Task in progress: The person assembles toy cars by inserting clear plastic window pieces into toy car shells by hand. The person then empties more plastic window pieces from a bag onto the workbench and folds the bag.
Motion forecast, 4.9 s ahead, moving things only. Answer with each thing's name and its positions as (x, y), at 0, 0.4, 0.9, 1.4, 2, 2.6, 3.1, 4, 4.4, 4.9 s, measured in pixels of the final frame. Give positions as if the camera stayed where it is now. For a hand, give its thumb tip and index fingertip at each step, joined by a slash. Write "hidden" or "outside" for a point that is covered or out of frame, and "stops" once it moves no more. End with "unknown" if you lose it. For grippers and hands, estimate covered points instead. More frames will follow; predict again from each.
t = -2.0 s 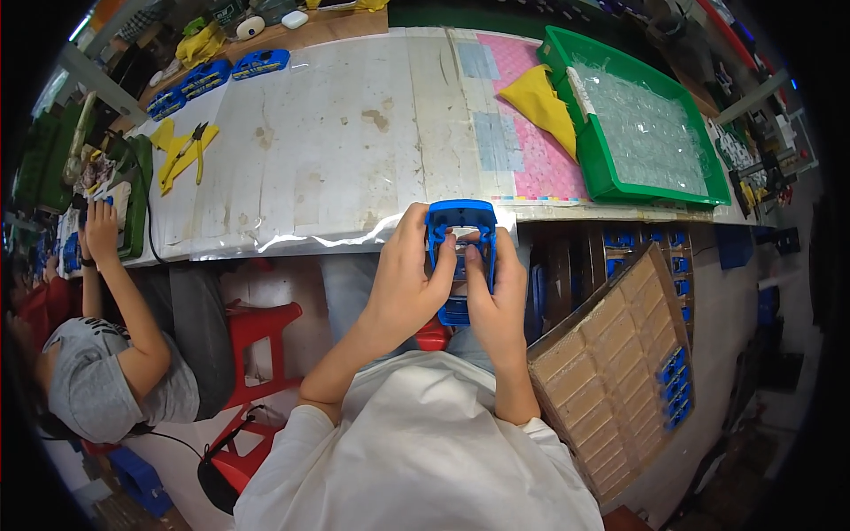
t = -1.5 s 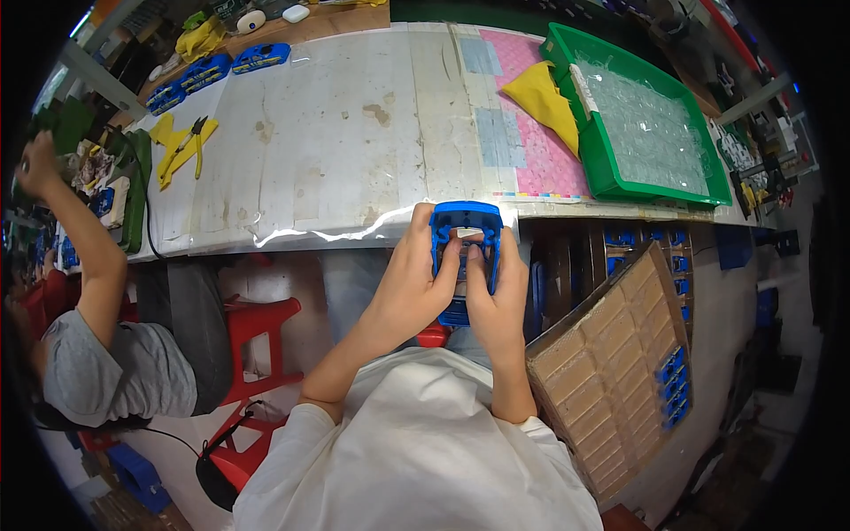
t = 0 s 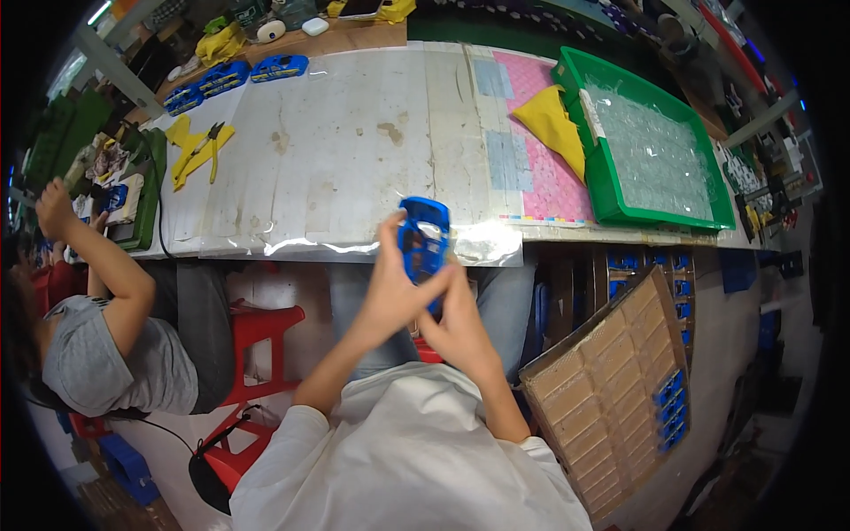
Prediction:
blue toy car shell: (425, 248) (250, 170) (249, 164) (249, 164) (249, 164) (249, 164) (249, 164) hidden hidden hidden
blue toy car shell: (668, 386) (668, 386) (668, 386) (668, 386) (668, 386) (663, 355) (673, 355) (461, 229) (444, 237) (444, 237)
clear plastic window piece: hidden hidden hidden (314, 77) (318, 71) (398, 201) (384, 202) (357, 223) (439, 258) (442, 254)
brown compartment tray: (610, 392) (610, 392) (625, 388) (625, 390) (625, 402) (620, 393) stops
left hand: (446, 266)/(400, 210) (264, 167)/(237, 161) (326, 79)/(318, 61) (318, 81)/(316, 70) (315, 67)/(314, 65) (398, 177)/(416, 182) (346, 166)/(348, 159) (363, 218)/(363, 210) (430, 295)/(440, 280) (438, 287)/(444, 265)
right hand: (416, 302)/(440, 254) (425, 298)/(431, 259) (603, 301)/(634, 305) (590, 320)/(607, 304) (538, 405)/(556, 380) (658, 351)/(668, 346) (666, 351)/(677, 353) (445, 251)/(494, 241) (423, 280)/(470, 255) unknown

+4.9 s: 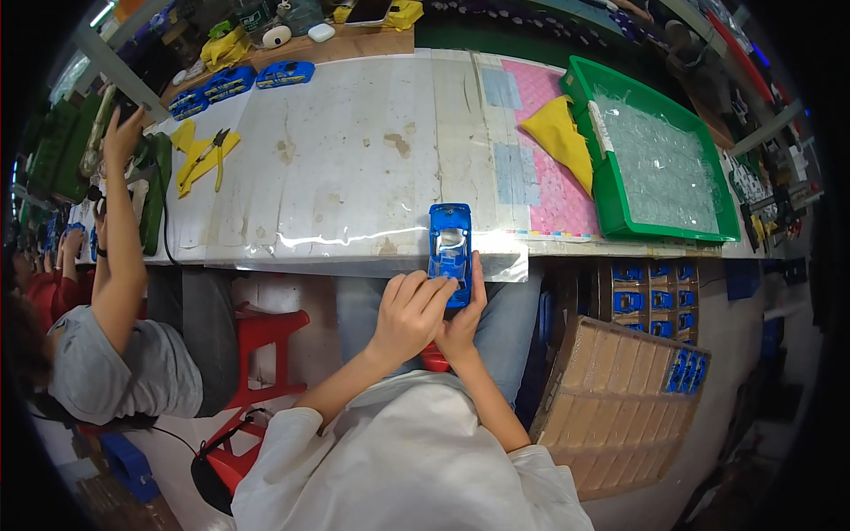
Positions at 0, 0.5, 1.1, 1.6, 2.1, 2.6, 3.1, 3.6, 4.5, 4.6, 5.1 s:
blue toy car shell: (453, 254) (459, 253) (454, 269) (477, 313) (467, 322) (463, 320) (470, 326) (471, 331) (471, 335) (469, 330) (462, 318)
clear plastic window piece: (449, 269) (451, 266) (446, 266) (460, 292) (458, 293) (458, 290) (460, 289) (465, 297) (473, 302) (471, 301) (463, 294)
left hand: (444, 302)/(451, 281) (451, 299)/(458, 279) (440, 241)/(426, 231) (458, 271)/(450, 257) (453, 273)/(441, 257) (455, 273)/(444, 250) (460, 271)/(452, 253) (459, 279)/(452, 259) (470, 284)/(463, 267) (462, 280)/(454, 265) (456, 277)/(447, 257)

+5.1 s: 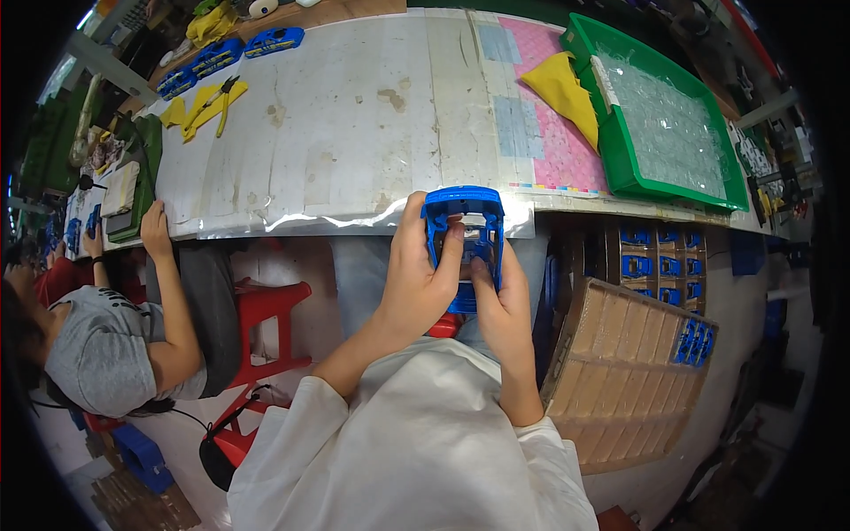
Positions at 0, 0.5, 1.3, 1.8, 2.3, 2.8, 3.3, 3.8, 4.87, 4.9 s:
blue toy car shell: (464, 247) (442, 243) (456, 244) (398, 207) (251, 154) stops
clear plastic window piece: (466, 248) (443, 244) (457, 244) hidden hidden hidden hidden hidden hidden hidden
bunch of clear plastic window pieces: hidden hidden hidden hidden hidden hidden (621, 135) (641, 153) (649, 153) (650, 151)
left hand: (458, 229)/(447, 208) (449, 224)/(448, 213) (461, 226)/(458, 216) (414, 202)/(374, 167) (286, 128)/(258, 116) (640, 140)/(645, 110) (613, 153)/(612, 109) (619, 168)/(616, 117) (635, 165)/(625, 128) (637, 163)/(628, 127)
right hand: (476, 259)/(469, 239) (464, 268)/(461, 244) (471, 263)/(468, 240) (443, 297)/(469, 240) outside outside outside outside outside outside

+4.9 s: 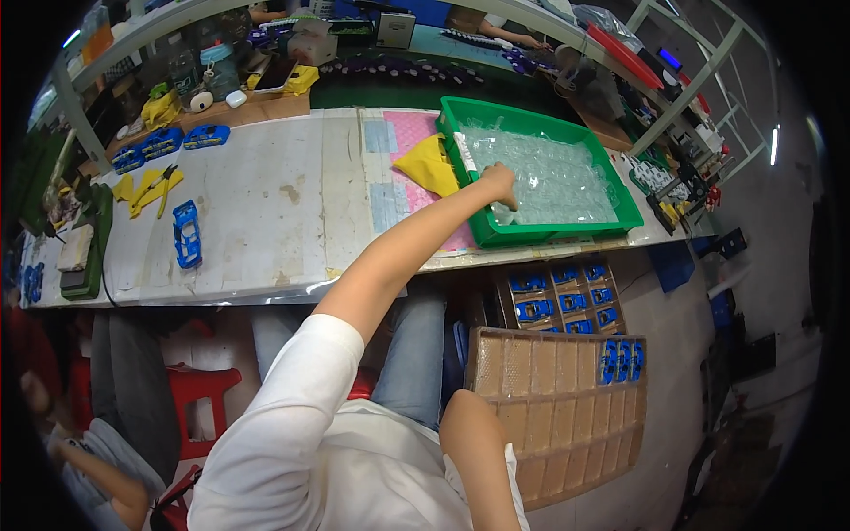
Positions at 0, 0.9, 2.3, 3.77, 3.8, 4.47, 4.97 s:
bunch of clear plastic window pieces: (501, 199) (314, 137) (272, 144) stops
bunch of clear plastic window pieces: hidden hidden (505, 212) (334, 130) (342, 131) (303, 157) (298, 157)
left hand: (511, 215)/(501, 185) (335, 136)/(315, 122) (503, 233)/(511, 201) (345, 116)/(342, 109) (355, 118)/(352, 110) (326, 142)/(314, 137) (433, 174)/(433, 159)
right hand: outside outside outside (549, 529)/(577, 524) (548, 527)/(576, 523) outside outside

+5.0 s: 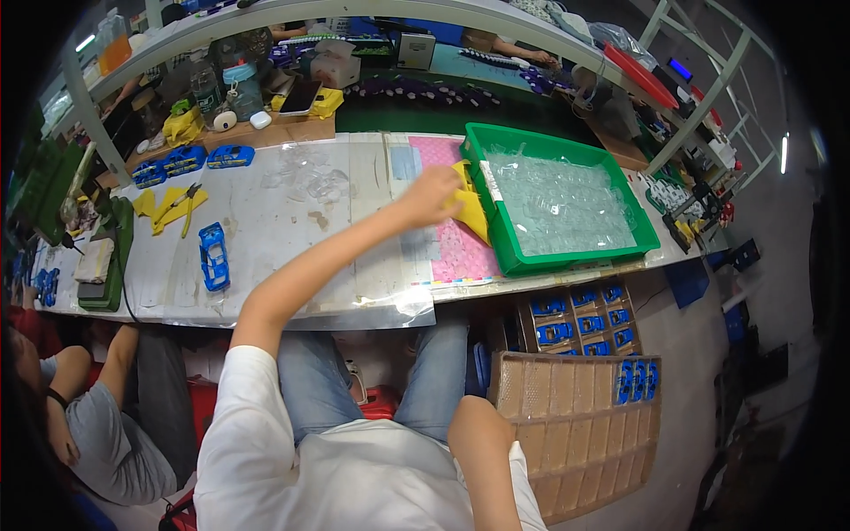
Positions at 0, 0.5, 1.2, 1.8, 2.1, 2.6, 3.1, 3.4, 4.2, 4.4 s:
yellow cloth: (465, 203) (450, 198) (417, 198) stops
green plastic bin: (559, 200) (559, 200) (533, 218) (534, 220) (538, 209) stops
white plastic bag with window pieces: (560, 206) (560, 206) (560, 206) (560, 206) (539, 200) (547, 195) (536, 202) (530, 202) (518, 207) (514, 202)
left hand: (456, 203)/(456, 188) (465, 231)/(462, 208) (475, 292)/(482, 266) (472, 296)/(477, 270) (470, 294)/(474, 269) (475, 292)/(478, 265) (495, 214)/(502, 194) (485, 200)/(500, 181) (478, 214)/(480, 210) (479, 222)/(478, 218)

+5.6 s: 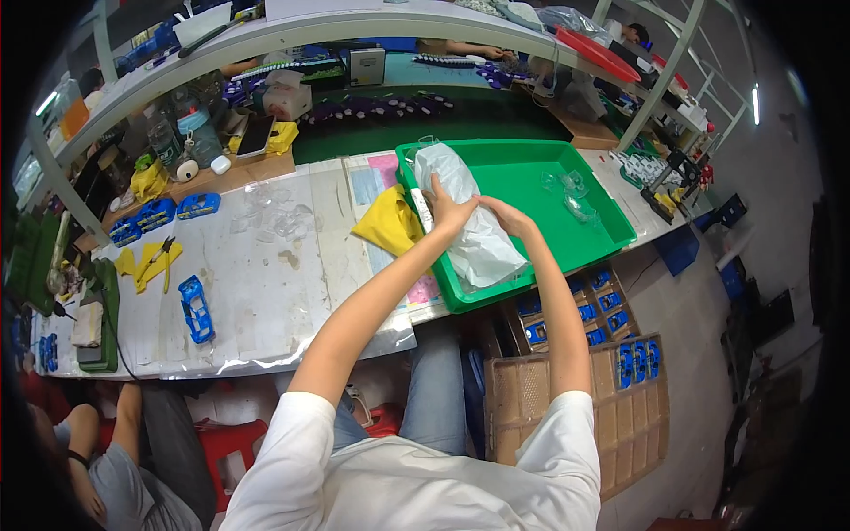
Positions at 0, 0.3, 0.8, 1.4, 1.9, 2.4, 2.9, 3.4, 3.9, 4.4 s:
white plastic bag with window pieces: (466, 219) (471, 218) (472, 219) (475, 219) (475, 217) (481, 222) (472, 218) (473, 216) (475, 213) (481, 207)
left hand: (480, 198)/(428, 171) (482, 196)/(433, 180) (486, 198)/(438, 184) (487, 197)/(441, 183) (478, 180)/(446, 182) (478, 166)/(431, 168) (476, 171)/(427, 175) (482, 174)/(443, 175) (483, 176)/(463, 180) (485, 169)/(476, 175)
right hand: (477, 194)/(469, 201) (483, 195)/(475, 199) (500, 189)/(489, 190) (494, 190)/(485, 184) unknown

